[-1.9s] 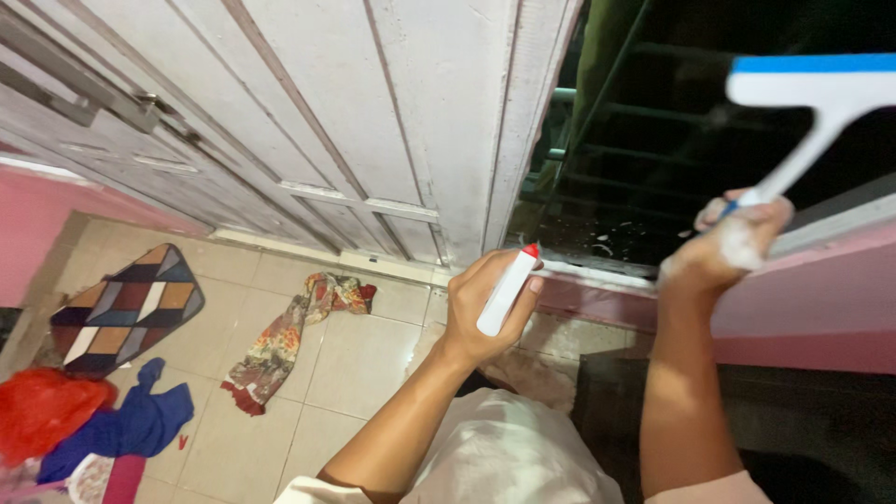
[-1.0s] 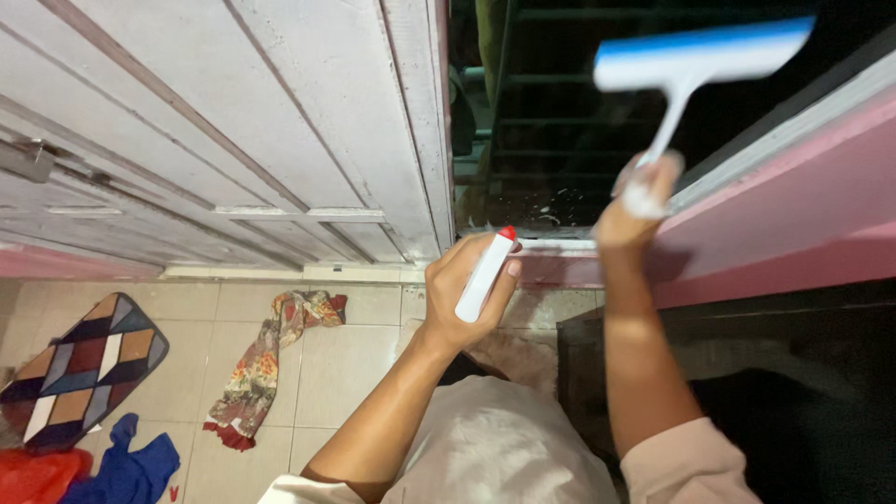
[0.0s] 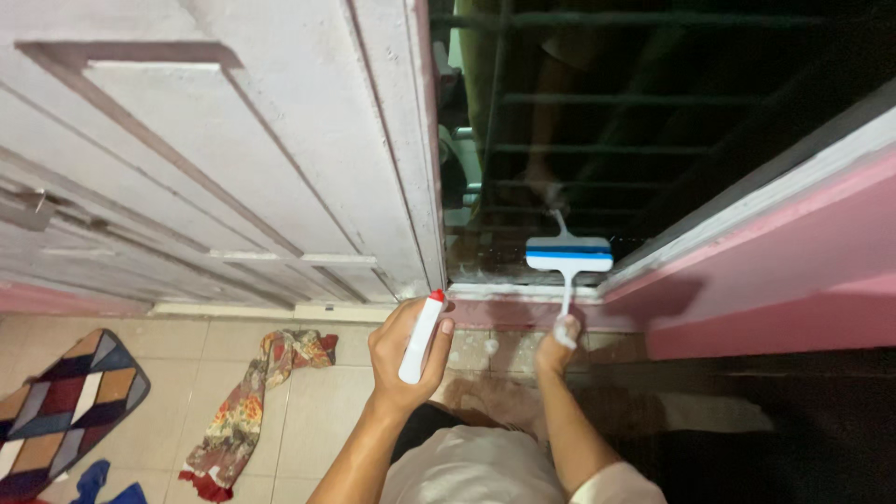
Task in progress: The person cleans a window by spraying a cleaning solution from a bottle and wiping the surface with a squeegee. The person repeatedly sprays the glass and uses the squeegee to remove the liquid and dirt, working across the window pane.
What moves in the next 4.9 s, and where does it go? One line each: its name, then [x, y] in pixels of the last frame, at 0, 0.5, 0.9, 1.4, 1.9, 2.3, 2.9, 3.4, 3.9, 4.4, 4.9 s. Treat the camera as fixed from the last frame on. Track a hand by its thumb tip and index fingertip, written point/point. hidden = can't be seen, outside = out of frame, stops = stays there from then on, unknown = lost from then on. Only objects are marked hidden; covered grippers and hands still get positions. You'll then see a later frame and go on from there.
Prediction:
spray bottle with white head and red nozzle: [421, 339] [455, 326] [465, 332] [458, 343] [447, 353] [431, 361] [403, 363] [434, 367] [455, 356] outside hidden
white squeegee with blue blade: [568, 280] [655, 221] [615, 286] [595, 259] [827, 32] [587, 272] [542, 171] [591, 236] [639, 287] [686, 301] [643, 308]
left hand: [446, 316]/[441, 299] [479, 308]/[478, 291] [489, 315]/[486, 298] [481, 326]/[481, 308] [474, 335]/[474, 317] [455, 344]/[453, 325] [428, 341]/[426, 323] [462, 347]/[458, 327] [505, 326]/[500, 296] unknown
right hand: [569, 309]/[573, 305] [626, 270]/[614, 264] [607, 317]/[595, 319] [600, 301]/[578, 308] [747, 167]/[699, 179] [580, 312]/[560, 314] [534, 232]/[517, 239] [575, 302]/[560, 299] [611, 351]/[601, 343] [638, 364]/[633, 356] [621, 343]/[616, 337]

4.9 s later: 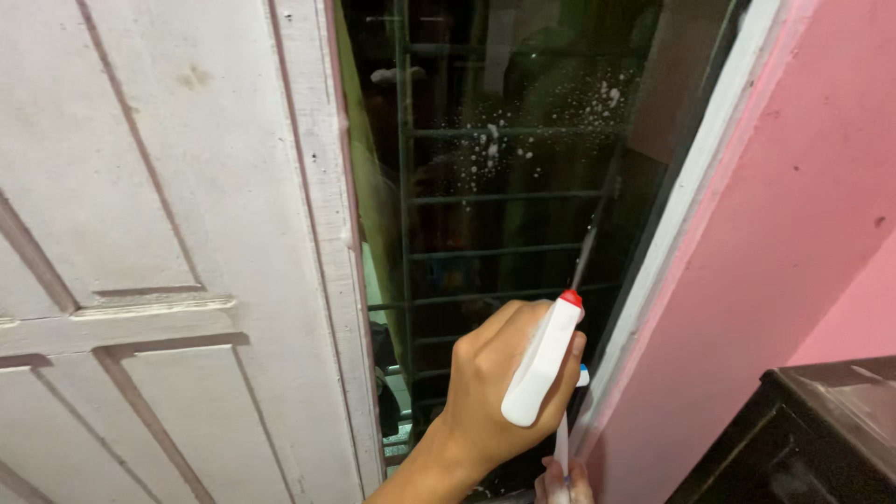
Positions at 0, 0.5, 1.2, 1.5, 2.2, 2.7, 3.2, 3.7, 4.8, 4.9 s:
spray bottle with white head and red nozzle: [543, 361] [525, 398] [401, 413] [483, 430] [439, 416] [348, 375] [337, 332] [309, 328] [319, 310] [317, 310]
white squeegee with blue blade: [563, 431] [567, 413] [536, 411] [547, 418] [596, 415] [498, 245] [403, 122] [590, 118] [616, 86] [643, 116]
left hand: [577, 336]/[572, 317] [559, 369]/[554, 351] [427, 374]/[423, 376] [511, 406]/[507, 388] [462, 388]/[454, 370] [377, 350]/[369, 341] [369, 316]/[354, 313] [348, 317]/[338, 307] [355, 291]/[344, 279] [354, 292]/[342, 287]
right hand: [556, 466]/[553, 464] [553, 468]/[550, 466] [535, 468]/[532, 466] [546, 472]/[541, 469] [580, 436]/[574, 429] [554, 293]/[556, 279] [491, 126]/[461, 108] [608, 182]/[610, 157] [643, 161]/[632, 167] [644, 176]/[622, 197]

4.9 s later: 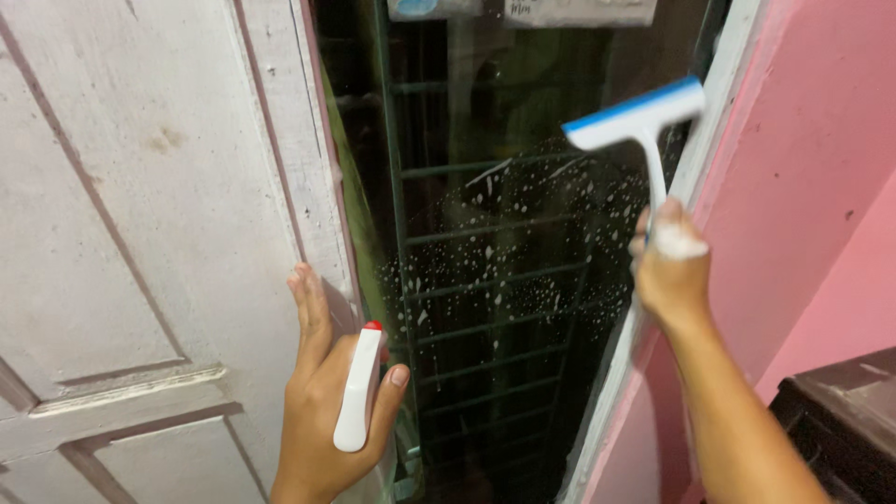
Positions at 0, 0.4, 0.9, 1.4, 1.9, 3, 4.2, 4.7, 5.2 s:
white squeegee with blue blade: [651, 148] [685, 114] [580, 216] [580, 281] [648, 142] [574, 243] [508, 305] [459, 292] [528, 241]
left hand: [397, 363]/[380, 357] [400, 368]/[387, 365] [400, 369]/[381, 367] [397, 368]/[378, 369] [396, 369]/[379, 367] [395, 378]/[376, 380] [394, 388]/[373, 388] [394, 391]/[374, 389] [396, 382]/[377, 383]
right hand: [660, 206]/[637, 226] [705, 178]/[656, 208] [600, 264]/[559, 288] [592, 312]/[550, 329] [659, 192]/[619, 228] [577, 286]/[542, 313] [521, 328]/[502, 363] [475, 334]/[461, 367] [543, 295]/[526, 335]

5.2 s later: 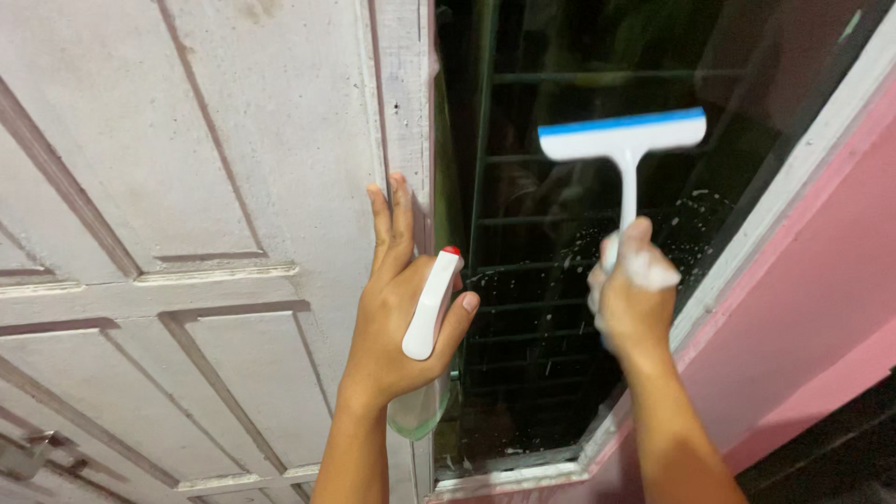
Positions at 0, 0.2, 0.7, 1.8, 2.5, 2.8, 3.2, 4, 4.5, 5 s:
spray bottle with white head and red nozzle: [433, 305] [439, 321] [461, 340] [481, 357] [484, 348] [482, 348] [482, 341] [468, 345] [457, 357] [451, 359]
white squeegee with blue blade: [629, 169] [619, 239] [718, 140] [718, 137] [683, 107] [580, 319] [681, 244] [624, 279] [605, 271] [585, 312]
left hand: [470, 298]/[449, 296] [477, 308]/[455, 309] [492, 323]/[474, 324] [510, 341]/[492, 339] [513, 333]/[491, 333] [509, 334]/[491, 329] [509, 326]/[493, 323] [497, 333]/[481, 327] [482, 347]/[464, 342] [477, 352]/[462, 343]
right hand: [633, 233]/[603, 274] [628, 281]/[597, 312] [729, 203]/[680, 245] [721, 199]/[672, 233] [688, 175]/[647, 209] [587, 345]/[567, 357] [691, 292]/[654, 317] [628, 315]/[606, 334] [609, 321]/[581, 342] [575, 350]/[552, 366]

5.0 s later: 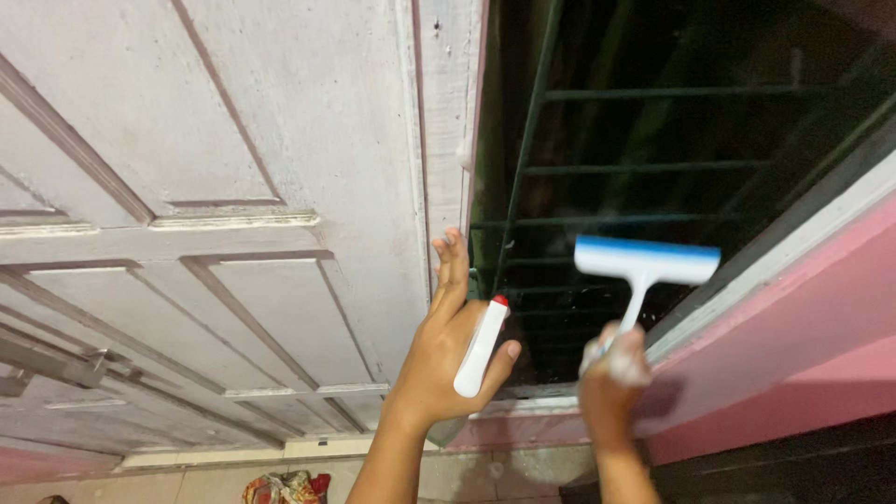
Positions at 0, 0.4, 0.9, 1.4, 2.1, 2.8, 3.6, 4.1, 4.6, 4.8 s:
spray bottle with white head and red nozzle: [482, 347] [486, 349] [497, 341] [498, 340] [510, 337] [512, 336] [508, 334] [499, 332] [492, 335] [490, 338]
white squeegee with blue blade: [640, 288] [542, 284] [646, 228] [602, 323] [657, 334] [689, 307] [677, 296] [585, 353] [551, 324] [560, 345]
left hand: [513, 342]/[495, 328] [519, 345]/[500, 334] [533, 339]/[513, 335] [530, 336]/[513, 327] [536, 322]/[519, 318] [537, 324]/[521, 321] [534, 324]/[517, 318] [526, 324]/[511, 315] [522, 328]/[507, 320] [520, 332]/[507, 326]
right hand: [624, 330]/[593, 344] [533, 336]/[533, 333] [646, 292]/[613, 315] [614, 354]/[590, 378] [669, 359]/[636, 380] [703, 326]/[668, 353] [678, 322]/[651, 346] [597, 373]/[582, 392] [557, 344]/[552, 357] [565, 365]/[558, 375]

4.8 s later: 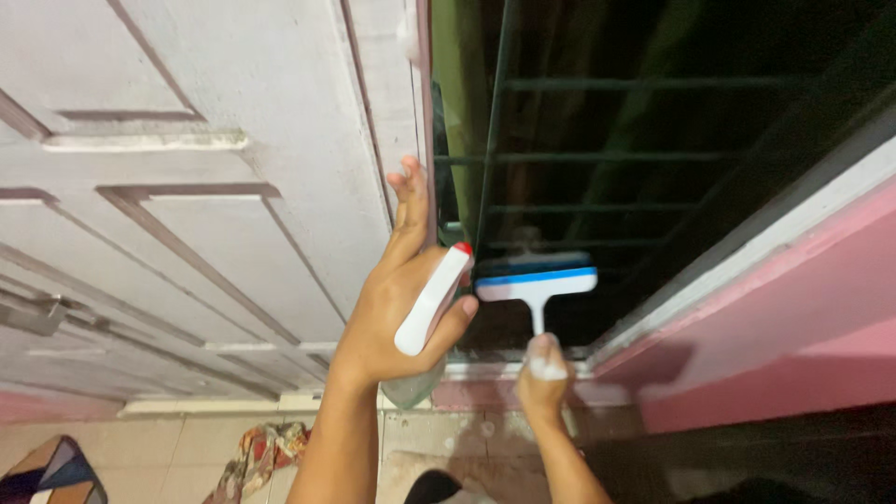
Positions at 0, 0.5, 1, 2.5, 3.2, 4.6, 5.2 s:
white squeegee with blue blade: [538, 308] [499, 292] [635, 213] [688, 243] [753, 147] [690, 214] [567, 283]
right hand: [541, 330]/[533, 340] [502, 326]/[501, 325] [634, 264]/[593, 288] [685, 274]/[651, 292] [746, 220]/[687, 253] [672, 271]/[632, 279] [573, 319]/[543, 328]

